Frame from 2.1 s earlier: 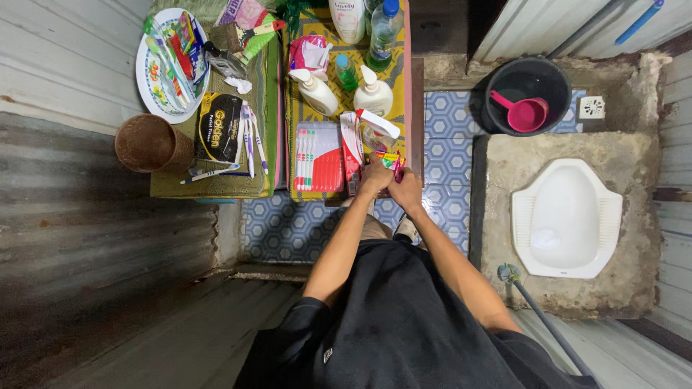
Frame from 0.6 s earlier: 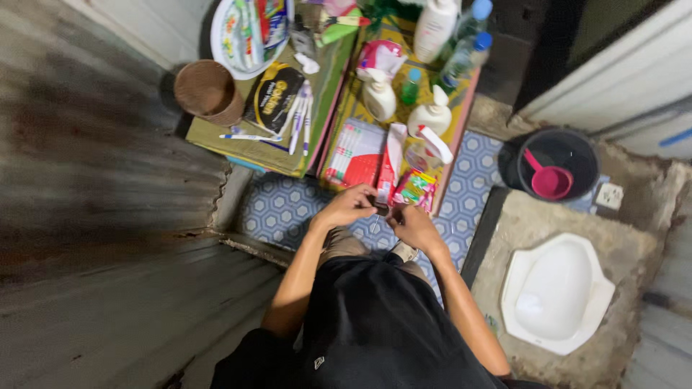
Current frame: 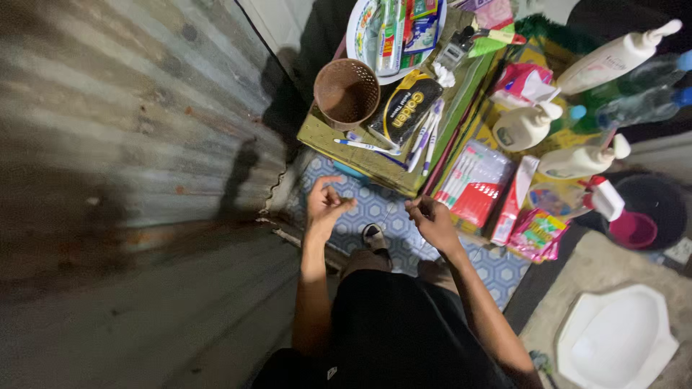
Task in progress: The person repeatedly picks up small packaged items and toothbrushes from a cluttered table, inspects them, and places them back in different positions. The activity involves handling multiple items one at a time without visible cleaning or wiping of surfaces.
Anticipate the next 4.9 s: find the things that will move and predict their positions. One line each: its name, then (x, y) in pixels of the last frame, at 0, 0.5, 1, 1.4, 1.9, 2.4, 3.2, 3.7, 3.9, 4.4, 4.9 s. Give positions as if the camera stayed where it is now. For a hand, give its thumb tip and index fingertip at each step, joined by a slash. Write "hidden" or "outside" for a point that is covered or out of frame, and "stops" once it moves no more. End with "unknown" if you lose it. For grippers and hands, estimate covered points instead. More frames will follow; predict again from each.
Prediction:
pink and teal sachet: (424, 6) (424, 6) (424, 6) outside outside (385, 19) (415, 116) (461, 208) (471, 215) (490, 211) (517, 197)
yellow and white sachet with red logo: hidden hidden hidden hidden hidden hidden (407, 80) (478, 192) (490, 201) (512, 197) (550, 217)
pink and teal sachet: hidden hidden hidden hidden hidden hidden (402, 58) (469, 175) (483, 184) (495, 175) (547, 194)
left hand: (354, 202)/(340, 180) (344, 134)/(330, 119) (381, 49)/(374, 49) outside outside outside (413, 77)/(421, 70) (482, 187)/(490, 185) (492, 198)/(498, 197) (504, 170)/(508, 174) (557, 207)/(562, 209)
right hand: (409, 207)/(409, 210) (403, 149)/(400, 151) (406, 27)/(402, 27) outside outside outside (432, 95)/(427, 104) (496, 212)/(493, 216) (502, 218)/(502, 219) (528, 212)/(528, 208) (589, 218)/(609, 213)

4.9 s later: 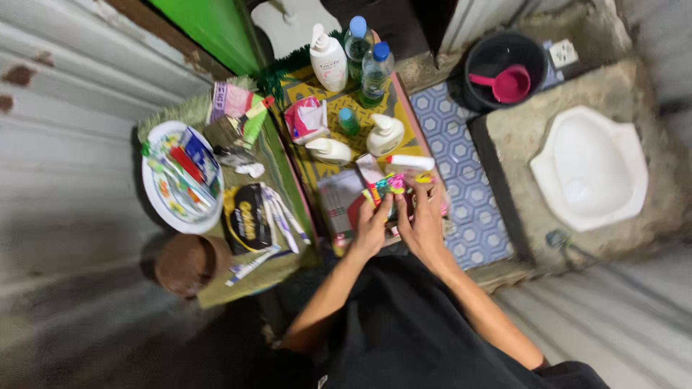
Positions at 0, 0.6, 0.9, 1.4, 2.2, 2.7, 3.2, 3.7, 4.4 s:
pink and teal sachet: (391, 186) (490, 161) (475, 133) (415, 115) (448, 118) (454, 119) (432, 103) (410, 103) (434, 76)
yellow and white sachet with red logo: (390, 210) (445, 191) (395, 190) (357, 170) (392, 146) (398, 137) (405, 142) (405, 144) (471, 75)
pink and teal sachet: (373, 194) hidden hidden hidden hidden hidden hidden hidden (437, 105)
small white pump bottle: (385, 136) (385, 136) (385, 136) (385, 136) (405, 125) (415, 121) (429, 110) stops
left hand: (388, 197)/(396, 191) (442, 188)/(446, 178) (393, 190)/(396, 176) (362, 171)/(360, 155) (393, 147)/(385, 134) (402, 137)/(387, 126) (407, 143)/(396, 132) (406, 146)/(396, 135) (454, 93)/(444, 91)
right hand: (399, 197)/(407, 180) (494, 160)/(497, 162) (481, 128)/(483, 128) (416, 103)/(421, 102) (420, 128)/(406, 116) (428, 131)/(411, 114) (425, 100)/(417, 90) (412, 98)/(412, 92) (481, 78)/(481, 75)

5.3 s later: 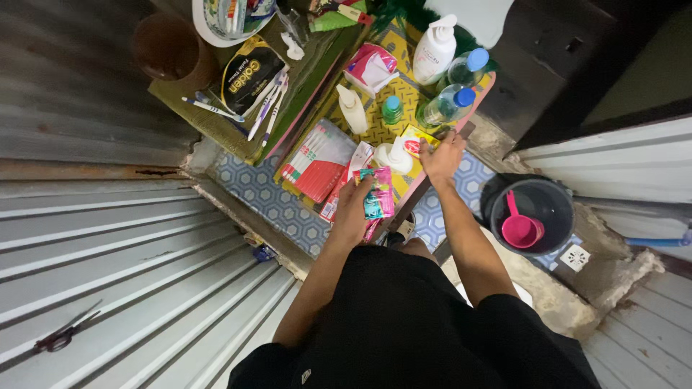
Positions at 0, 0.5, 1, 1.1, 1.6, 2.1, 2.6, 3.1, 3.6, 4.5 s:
pink and teal sachet: (376, 192) (434, 188) (444, 152) (430, 142) (417, 139) (425, 137) (417, 137) (413, 136) (435, 118) (435, 118)
left hand: (367, 178)/(376, 175) (439, 177)/(446, 178) (383, 198)/(382, 186) (379, 202)/(378, 193) (387, 199)/(388, 191) (384, 189)/(386, 181) (378, 193)/(380, 186) (384, 203)/(386, 195) (336, 190)/(334, 180) (199, 142)/(185, 126)
right hand: (422, 140)/(445, 134) (452, 203)/(455, 194) (459, 150)/(457, 143) (446, 142)/(444, 132) (434, 137)/(447, 125) (432, 143)/(444, 135) (425, 144)/(437, 132) (423, 143)/(438, 135) (411, 213)/(420, 205) (222, 156)/(225, 152)

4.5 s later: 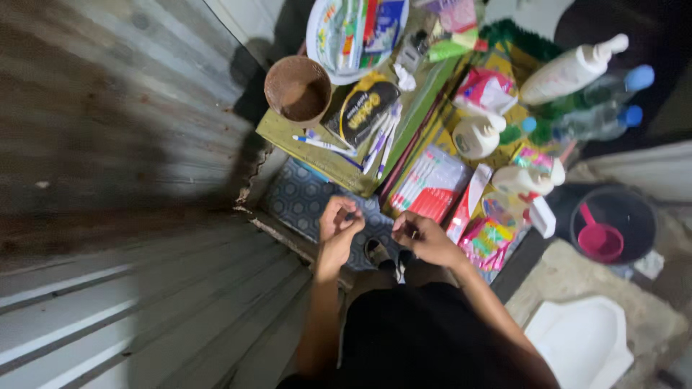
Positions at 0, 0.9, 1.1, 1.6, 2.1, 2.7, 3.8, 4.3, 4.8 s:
blue sachet: (387, 25) (387, 25) (387, 25) (387, 25) (358, 8) (349, 5) (299, 58) (388, 184) (383, 161)
blue sachet with white flower print: hidden hidden hidden hidden hidden hidden (255, 33) (346, 128) (310, 111)
left hand: (363, 223)/(351, 208) (257, 131)/(246, 116) (265, 120)/(259, 105) (275, 72)/(278, 62) (260, 43)/(266, 38) (251, 31)/(259, 30) (288, 47)/(292, 31) (353, 129)/(359, 127) (318, 107)/(324, 103)
right hand: (395, 236)/(396, 231) (336, 121)/(339, 117) (326, 127)/(331, 127) (327, 61)/(335, 54) (340, 23)/outside (336, 5)/outside (289, 65)/(299, 73) (388, 185)/(390, 187) (384, 165)/(391, 159)

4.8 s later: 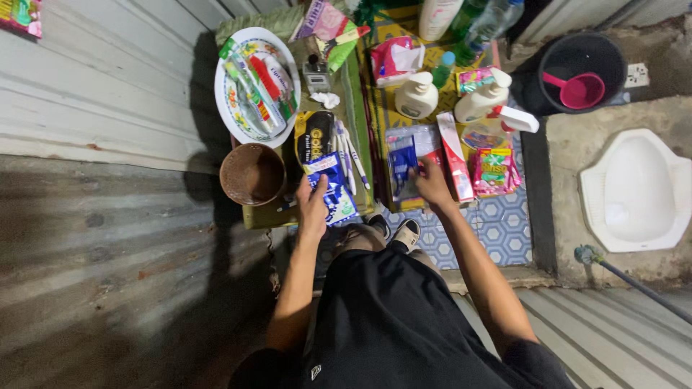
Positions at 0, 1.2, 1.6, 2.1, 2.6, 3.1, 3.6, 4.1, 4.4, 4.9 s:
blue sachet: (403, 166) (389, 140) (395, 124) hidden hidden hidden hidden hidden hidden hidden
blue sachet with white flower print: (331, 189) (362, 168) (403, 158) (395, 141) (402, 138) (406, 147) stops
white and purple toothbrush: (345, 157) (345, 157) (345, 157) (345, 157) (345, 157) (345, 157) (345, 157) (345, 157) (329, 148) (237, 150)
left hand: (324, 175)/(325, 167) (353, 138)/(355, 136) (399, 136)/(383, 135) (401, 140)/(398, 142) (404, 140)/(399, 141) (400, 161)/(402, 153) (337, 186)/(328, 172) (246, 177)/(238, 168) (227, 179)/(224, 169) (200, 178)/(189, 168)
right hand: (410, 169)/(411, 160) (399, 149)/(412, 144) (406, 142)/(407, 139) (404, 139)/(415, 133) (413, 141)/(420, 135) (418, 161)/(421, 158) (395, 155)/(393, 150) (340, 161)/(349, 161) (333, 162)/(342, 165) (247, 174)/(251, 165)

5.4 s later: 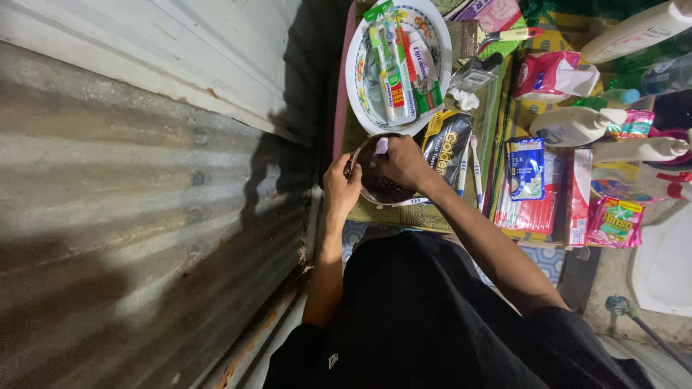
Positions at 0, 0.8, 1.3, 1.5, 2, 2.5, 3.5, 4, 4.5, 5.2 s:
white and purple toothbrush: (381, 155) (387, 150) (389, 145) (390, 143) (397, 139) stops
white toothbrush with pink-purple head: (477, 173) (477, 173) (477, 173) (477, 173) (477, 173) (479, 167) (484, 152) (365, 145) (370, 147) (378, 143)
left hand: (357, 165)/(353, 155) (364, 164)/(358, 155) (363, 165)/(356, 154) (364, 166)/(356, 155) (367, 166)/(355, 153) (384, 181)/(378, 164) (405, 190)/(399, 175) (347, 174)/(338, 158) (343, 176)/(335, 161) (341, 176)/(334, 159)
right hand: (378, 161)/(381, 152) (386, 165)/(391, 159) (387, 165)/(395, 157) (390, 161)/(394, 157) (398, 162)/(398, 163) (466, 169)/(472, 167) (488, 175)/(487, 174) (374, 164)/(366, 156) (361, 160)/(369, 162) (364, 151)/(375, 155)

